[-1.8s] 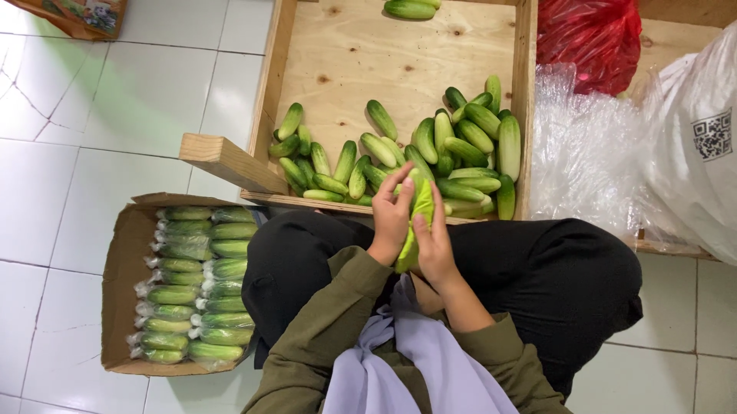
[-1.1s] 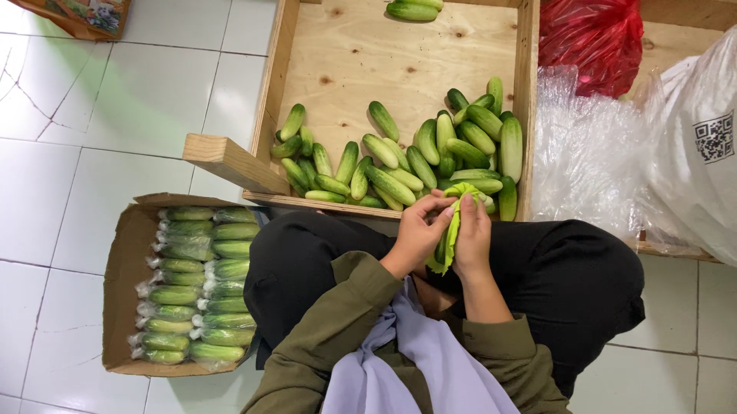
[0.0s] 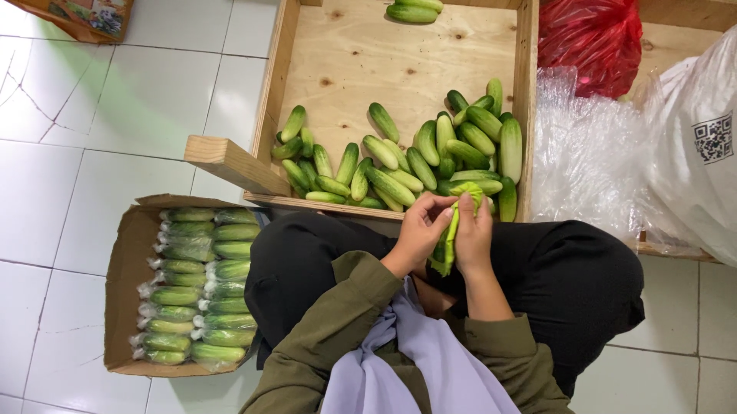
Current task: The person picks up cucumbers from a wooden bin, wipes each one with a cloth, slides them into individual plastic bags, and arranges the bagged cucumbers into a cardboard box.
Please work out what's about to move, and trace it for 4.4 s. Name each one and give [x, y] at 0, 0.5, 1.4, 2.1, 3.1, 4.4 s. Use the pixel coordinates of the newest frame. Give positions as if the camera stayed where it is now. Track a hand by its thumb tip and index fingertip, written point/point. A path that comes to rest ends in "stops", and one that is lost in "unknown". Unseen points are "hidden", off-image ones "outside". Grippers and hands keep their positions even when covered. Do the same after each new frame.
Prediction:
lime green cloth: [454, 228] [412, 242] [422, 234] [431, 236] [417, 231] [417, 212]
small green cucumber: [449, 216] [405, 200] [417, 205] [433, 215] [411, 205] [485, 232]
left hand: [451, 208]/[455, 196] [391, 188]/[403, 173] [417, 190]/[409, 184] [431, 194]/[447, 185] [425, 183]/[418, 184] [484, 184]/[491, 186]
right hand: [465, 195]/[459, 194] [415, 216]/[406, 197] [432, 204]/[421, 192] [441, 210]/[436, 197] [417, 213]/[419, 197] [482, 240]/[481, 223]

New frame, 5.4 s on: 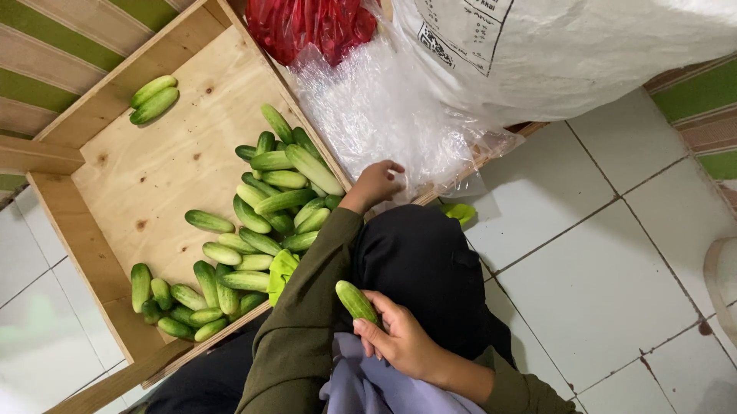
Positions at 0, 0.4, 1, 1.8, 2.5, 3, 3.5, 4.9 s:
small green cucumber: [358, 305] [358, 305] [358, 273] [261, 321] [176, 395] [188, 376] [183, 384] [173, 385]
clear plastic bag: hidden [375, 143] [292, 245] [215, 351] [197, 356] [180, 380] [186, 387] [148, 329]
left hand: [402, 185]/[403, 174] [371, 179]/[374, 149] [275, 312]/[276, 274] [205, 351]/[200, 343] [211, 365]/[197, 361] [221, 358]/[201, 350] [225, 366]/[210, 347] [161, 367]/[156, 358]
right hand: [356, 323]/[348, 300] [355, 323]/[347, 300] [329, 287]/[344, 269] [245, 335]/[250, 318] [186, 397]/[178, 390] outside/[133, 406] outside/[142, 395] [246, 342]/[245, 335]

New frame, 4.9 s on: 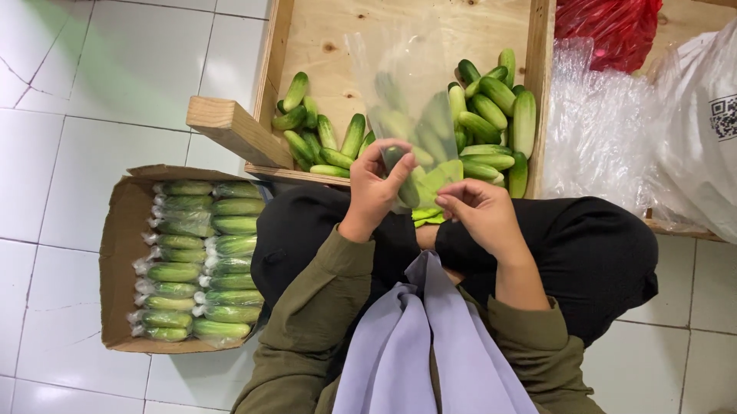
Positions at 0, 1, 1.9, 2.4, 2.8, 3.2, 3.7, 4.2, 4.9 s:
small green cucumber: [401, 177] [427, 199] [404, 175] [399, 181] [410, 181] [416, 171] [410, 182] [401, 201] [402, 230]
clear plastic bag: [403, 121] [471, 157] [388, 110] [369, 122] [387, 127] [393, 115] [384, 127] [390, 151] [441, 190]
left hand: [414, 155]/[410, 145] [444, 196]/[450, 190] [400, 151]/[403, 139] [394, 142]/[393, 137] [403, 151]/[405, 143] [411, 153]/[409, 136] [411, 157]/[410, 137] [408, 158]/[414, 152] [449, 203]/[441, 211]
right hand: [437, 197]/[439, 192] [560, 100]/[554, 84] [435, 180]/[440, 171] [394, 202]/[401, 186] [412, 192]/[420, 185] [416, 193]/[435, 178] [419, 200]/[424, 184] [412, 207]/[408, 194] [424, 189]/[429, 165]

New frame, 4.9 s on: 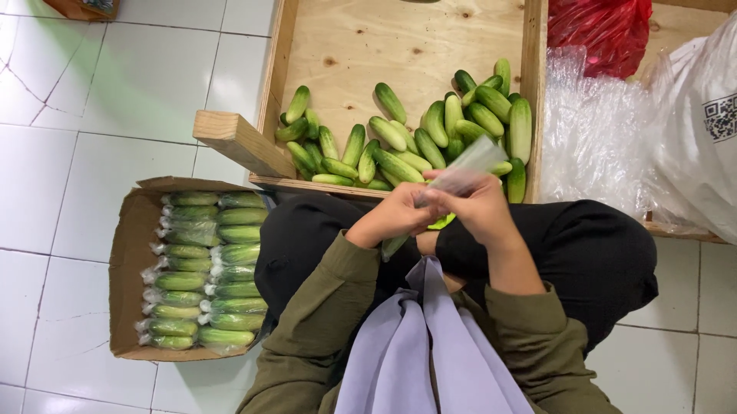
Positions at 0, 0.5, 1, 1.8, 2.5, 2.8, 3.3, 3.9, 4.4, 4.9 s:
small green cucumber: [401, 235] [398, 239] [408, 227] [421, 204] [432, 186] [423, 188] [431, 182] [423, 197] [443, 212] [439, 208]
clear plastic bag: [438, 195] [434, 208] [450, 202] [453, 191] [429, 182] [422, 182] [426, 178] [419, 186] [442, 205] [438, 201]
left hand: [446, 208]/[438, 216] [442, 209]/[430, 228] [445, 218]/[454, 210] [443, 196]/[441, 193] [427, 168]/[422, 168] [425, 166]/[419, 165] [419, 167]/[414, 166] [418, 171]/[417, 169] [446, 190]/[440, 180] [442, 195]/[439, 186]
right hand: [421, 195]/[426, 172] [475, 214]/[465, 143] [496, 187]/[493, 183] [500, 184]/[508, 175] [400, 188]/[400, 178] [401, 195]/[401, 189] [406, 190]/[416, 186] [417, 184]/[416, 185] [445, 176]/[447, 177] [447, 181]/[440, 167]

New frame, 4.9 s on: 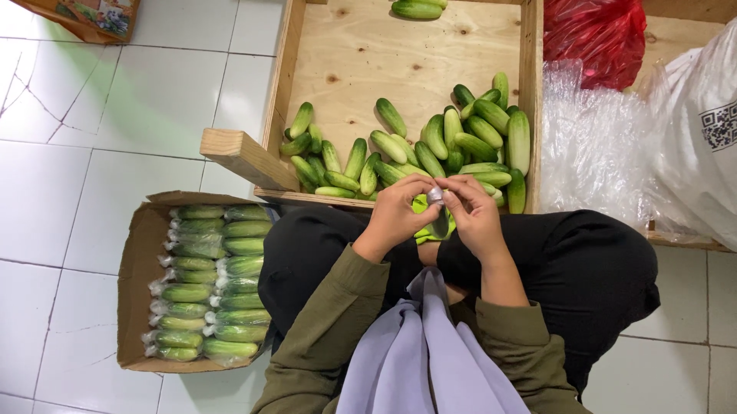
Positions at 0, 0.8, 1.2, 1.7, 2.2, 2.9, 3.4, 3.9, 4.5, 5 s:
small green cucumber: [438, 219] [423, 226] [413, 220] [426, 227] [424, 229] [388, 212] [210, 242] [183, 272] [185, 278] [188, 277]
clear plastic bag: [436, 212] [424, 219] [415, 214] [428, 221] [427, 225] [386, 205] [197, 239] [174, 273] [176, 278] [181, 277]
left hand: [441, 206]/[437, 197] [434, 200]/[431, 193] [429, 187]/[428, 175] [437, 196]/[439, 178] [448, 205]/[448, 186] [383, 173]/[371, 156] [188, 263]/[197, 254] [197, 288]/[184, 287] [203, 287]/[176, 283] [214, 263]/[199, 254]
right hand: [444, 192]/[438, 179] [436, 194]/[433, 190] [441, 186]/[439, 180] [444, 188]/[445, 187] [461, 183]/[461, 186] [410, 206]/[391, 204] [232, 259]/[228, 230] [199, 274]/[198, 262] [209, 278]/[200, 270] [182, 281]/[166, 258]

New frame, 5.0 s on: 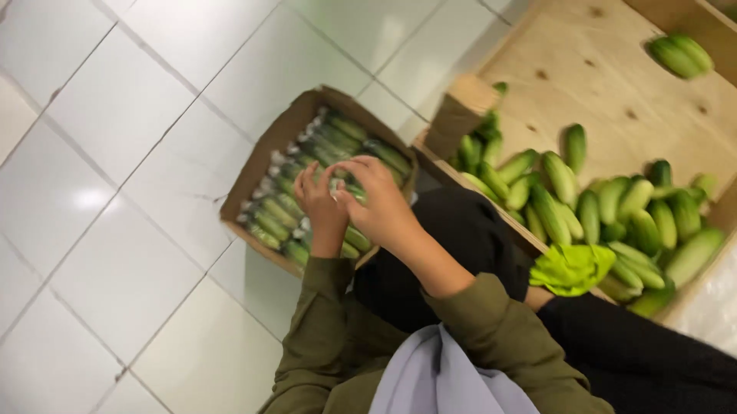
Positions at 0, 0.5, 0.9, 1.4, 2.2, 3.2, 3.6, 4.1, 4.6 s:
lime green cloth: [571, 268] [579, 269] [564, 264] [568, 267] [556, 263] [579, 260] [574, 261] [570, 261] [567, 259]
small green cucumber: [494, 182] [494, 182] [494, 182] [494, 182] [488, 185] [590, 267] [590, 269] [585, 266] [580, 263]
left hand: [342, 187]/[336, 172] [558, 227]/[568, 207] [555, 274]/[550, 258] [596, 277]/[601, 270] [503, 173]/[501, 177] [592, 233]/[608, 229] [592, 239]/[605, 240] [579, 234]/[591, 240] [580, 231]/[587, 243]
right hand: [337, 198]/[336, 169] [568, 257]/[575, 247] [591, 279]/[595, 273] [581, 272]/[587, 262] [585, 270]/[587, 264] [630, 293]/[614, 269] [588, 277]/[624, 259] [621, 259]/[634, 233] [596, 252]/[613, 240]

